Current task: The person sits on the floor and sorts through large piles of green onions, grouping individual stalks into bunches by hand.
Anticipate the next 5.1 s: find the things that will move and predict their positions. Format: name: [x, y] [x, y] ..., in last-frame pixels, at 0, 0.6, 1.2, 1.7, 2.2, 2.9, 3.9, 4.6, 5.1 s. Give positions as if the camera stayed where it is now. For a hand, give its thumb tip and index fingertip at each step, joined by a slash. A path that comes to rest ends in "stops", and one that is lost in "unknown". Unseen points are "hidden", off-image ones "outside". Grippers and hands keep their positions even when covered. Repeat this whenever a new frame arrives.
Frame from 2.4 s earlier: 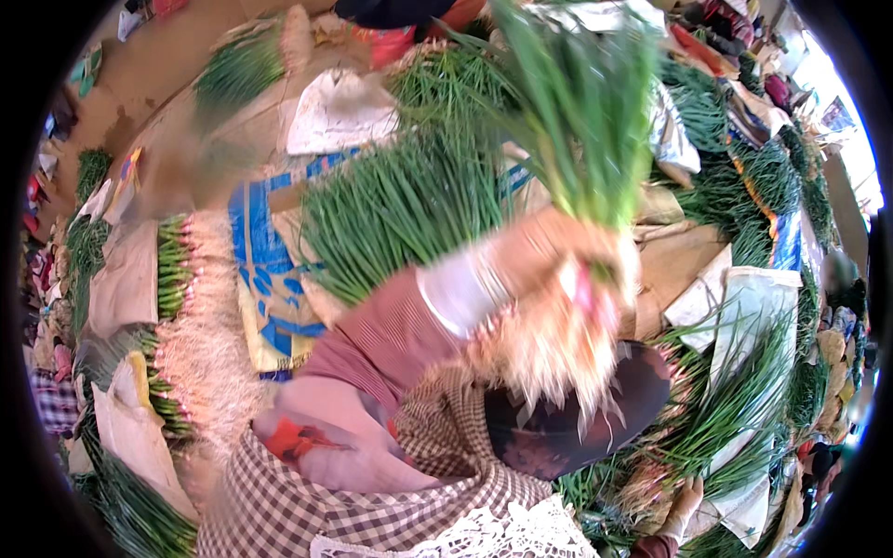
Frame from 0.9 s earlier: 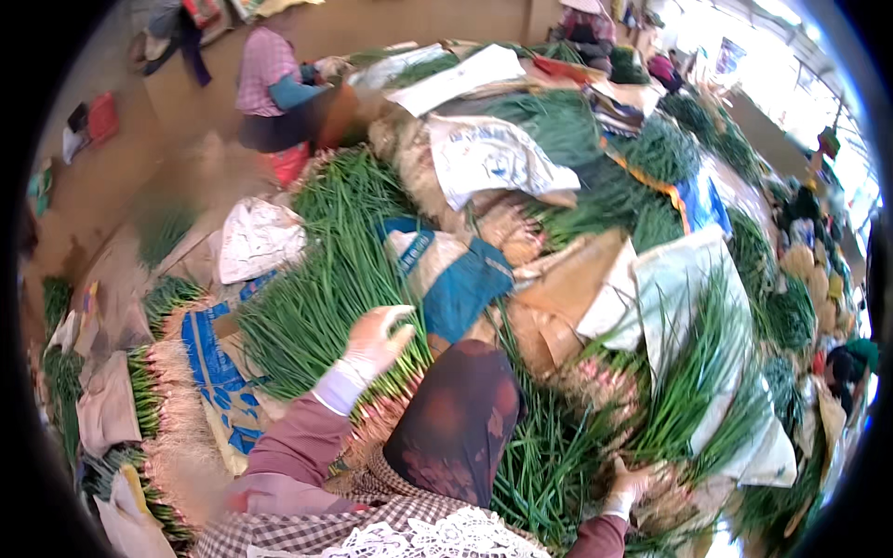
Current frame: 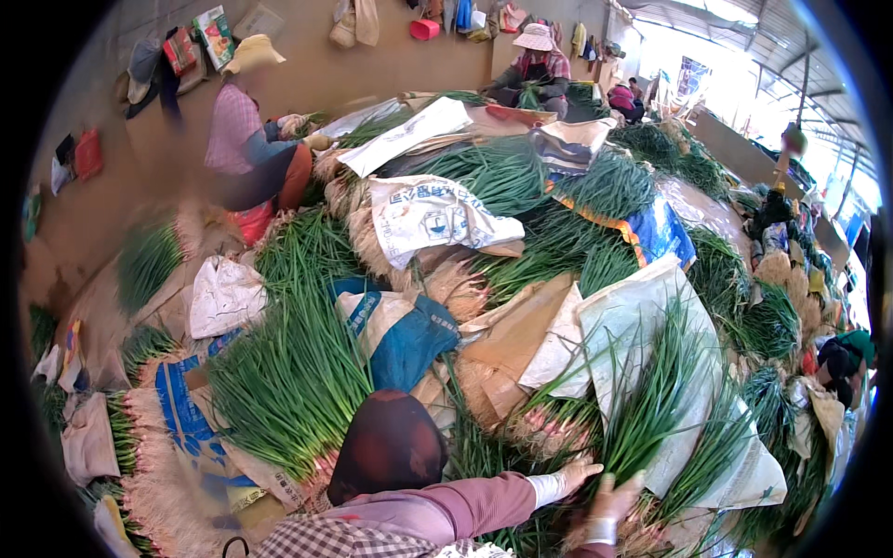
loose bundle of green onions: [639, 425] [658, 452] [689, 467] stops
fan-shaped bunch of green onions: hidden hidden hidden [611, 459] [572, 476] [581, 483] [578, 477] [588, 482] [579, 455]
left hand: [601, 466]/[597, 462] [631, 479]/[637, 471] [546, 483]/[553, 481] [556, 497]/[563, 505] [557, 513]/[559, 544] [567, 522]/[558, 545] [563, 528]/[550, 539] [570, 531]/[570, 540] [575, 501]/[585, 510]
right hand: [615, 479]/[645, 472] [629, 476]/[656, 463] [668, 519]/[677, 511] [563, 519]/[572, 524] [575, 480]/[548, 471] [524, 540]/[531, 539] [566, 512]/[560, 519] [560, 526]/[563, 532] [680, 504]/[678, 507]

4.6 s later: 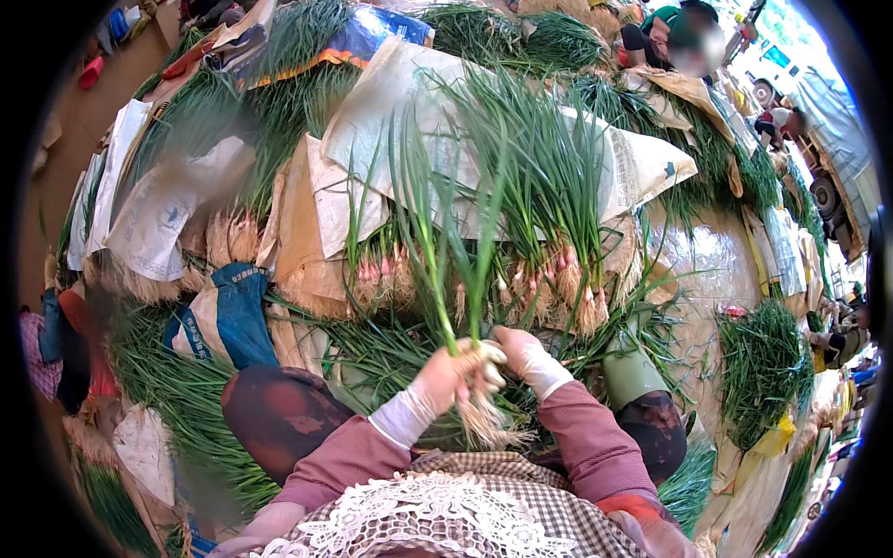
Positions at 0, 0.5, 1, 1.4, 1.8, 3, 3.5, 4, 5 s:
fan-shaped bunch of green onions: [453, 293] [416, 279] [422, 281] [444, 287] [453, 294] [471, 306] [454, 300] [470, 297] [453, 297]
left hand: [486, 349]/[499, 354] [455, 322]/[478, 320] [459, 320]/[473, 324] [466, 329]/[483, 335] [470, 336]/[487, 357] [479, 348]/[484, 360] [467, 331]/[474, 351] [483, 338]/[487, 354] [460, 337]/[481, 350]
right hand: [487, 342]/[498, 342] [572, 238]/[574, 242] [497, 332]/[490, 342] [503, 314]/[486, 331] [506, 304]/[512, 313] [494, 293]/[490, 297] [474, 338]/[473, 346] [470, 363]/[470, 355] [533, 288]/[544, 280]

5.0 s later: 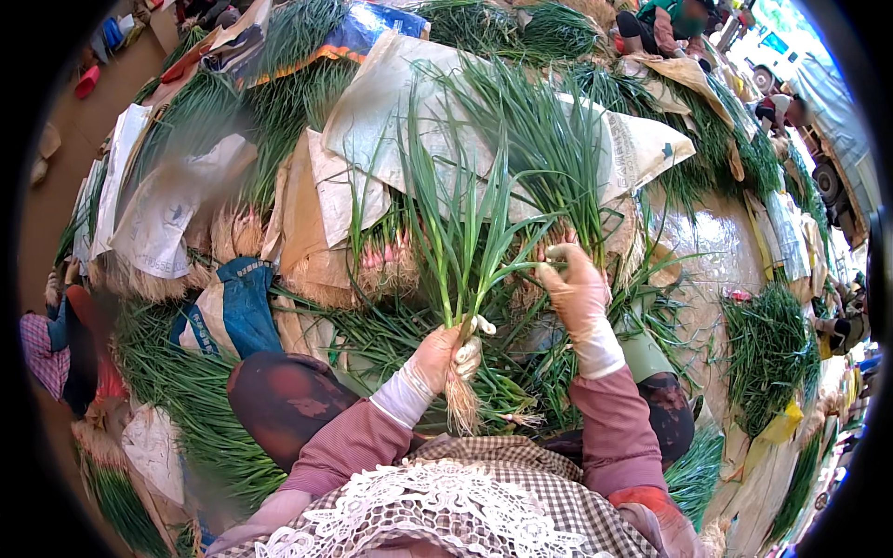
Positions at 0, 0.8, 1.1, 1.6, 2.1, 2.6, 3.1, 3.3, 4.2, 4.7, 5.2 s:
fan-shaped bunch of green onions: [460, 279] [457, 284] [460, 283] [462, 285] [464, 285] [489, 249] [577, 296] [579, 287] [634, 212] [524, 159] [622, 220]
thin single green onion: hidden hidden hidden [520, 270] [528, 282] [752, 409] hidden hidden hidden hidden hidden
left hand: [468, 319]/[489, 331] [470, 320]/[487, 339] [475, 315]/[481, 337] [485, 319]/[498, 338] [491, 321]/[494, 334] [500, 275]/[515, 287] [567, 340]/[565, 361] [569, 327]/[566, 348] [618, 258]/[621, 261] [494, 189]/[501, 190] [623, 272]/[639, 284]
right hand: [539, 270]/[550, 262] [509, 278]/[518, 302] [503, 384]/[514, 368] [513, 286]/[525, 288] [519, 340]/[511, 353] [740, 417]/[733, 419] [614, 345]/[606, 354] [601, 332]/[601, 337] [705, 418]/[719, 414] [700, 412]/[696, 411] [583, 327]/[590, 323]

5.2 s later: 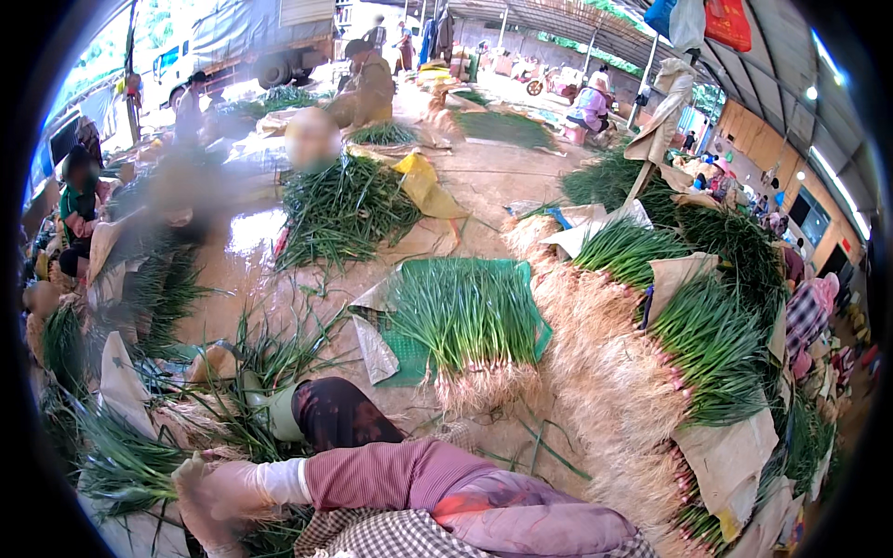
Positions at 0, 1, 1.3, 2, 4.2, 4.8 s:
fan-shaped bunch of green onions: [139, 477] [141, 502] [115, 514] outside outside outside
left hand: [175, 478]/[185, 457] [167, 489]/[166, 462] [131, 515]/[122, 485] [210, 549]/[209, 535] [218, 551]/[219, 546] [216, 556]/[220, 544]
right hand: [219, 514]/[221, 500] [220, 517]/[221, 498] [238, 538]/[238, 539] [239, 501]/[239, 496] [282, 536]/[281, 531] [219, 444]/[223, 437]

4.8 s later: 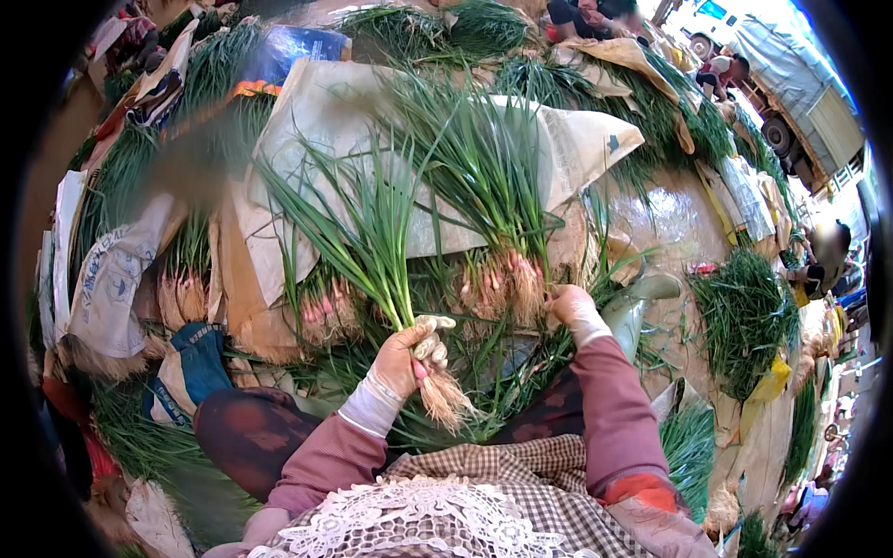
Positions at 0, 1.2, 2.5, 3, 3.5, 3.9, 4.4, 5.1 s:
fan-shaped bunch of green onions: [391, 286] [413, 305] [411, 301] [416, 295] [416, 302] [386, 307] [372, 298] [362, 291]
left hand: [428, 323]/[449, 328] [433, 334]/[440, 371] [447, 337]/[451, 359] [436, 333]/[448, 341] [453, 346]/[473, 354] [433, 357]/[454, 357] [421, 328]/[439, 335] [404, 324]/[423, 331]
right hand: [551, 289]/[556, 290] [439, 340]/[436, 342] [466, 303]/[457, 308] [445, 385]/[450, 385] [531, 247]/[533, 251] [520, 256]/[530, 257] [451, 343]/[449, 344] [523, 251]/[529, 256]

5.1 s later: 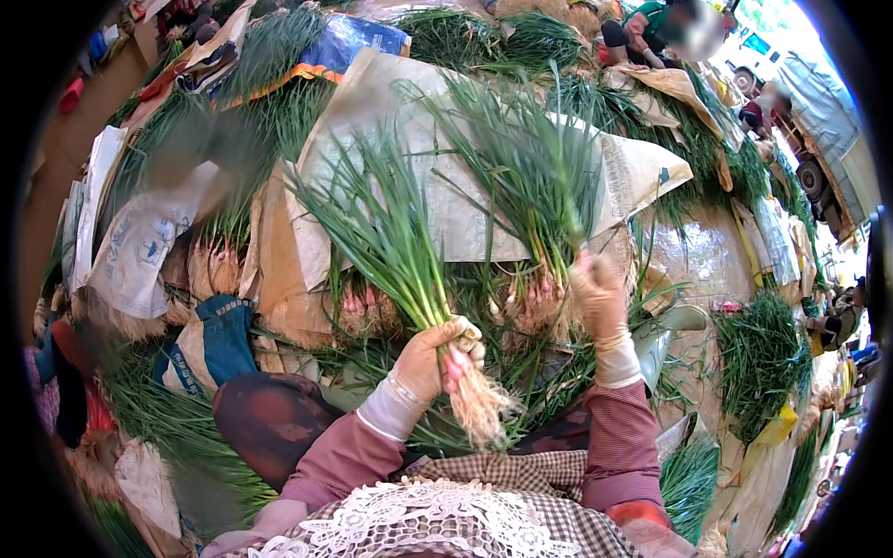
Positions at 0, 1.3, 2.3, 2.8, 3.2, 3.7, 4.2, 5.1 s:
left hand: [457, 324]/[473, 333] [458, 327]/[479, 330] [457, 327]/[476, 331] [457, 329]/[465, 345] [463, 331]/[496, 329] [465, 329]/[478, 335] [468, 337]/[484, 334] [461, 327]/[478, 328]
right hand: [576, 268]/[581, 273] [546, 256]/[553, 260] [487, 339]/[496, 340] [469, 314]/[478, 321] [562, 287]/[570, 288] [503, 345]/[512, 347] [570, 276]/[575, 273] [501, 328]/[499, 337]

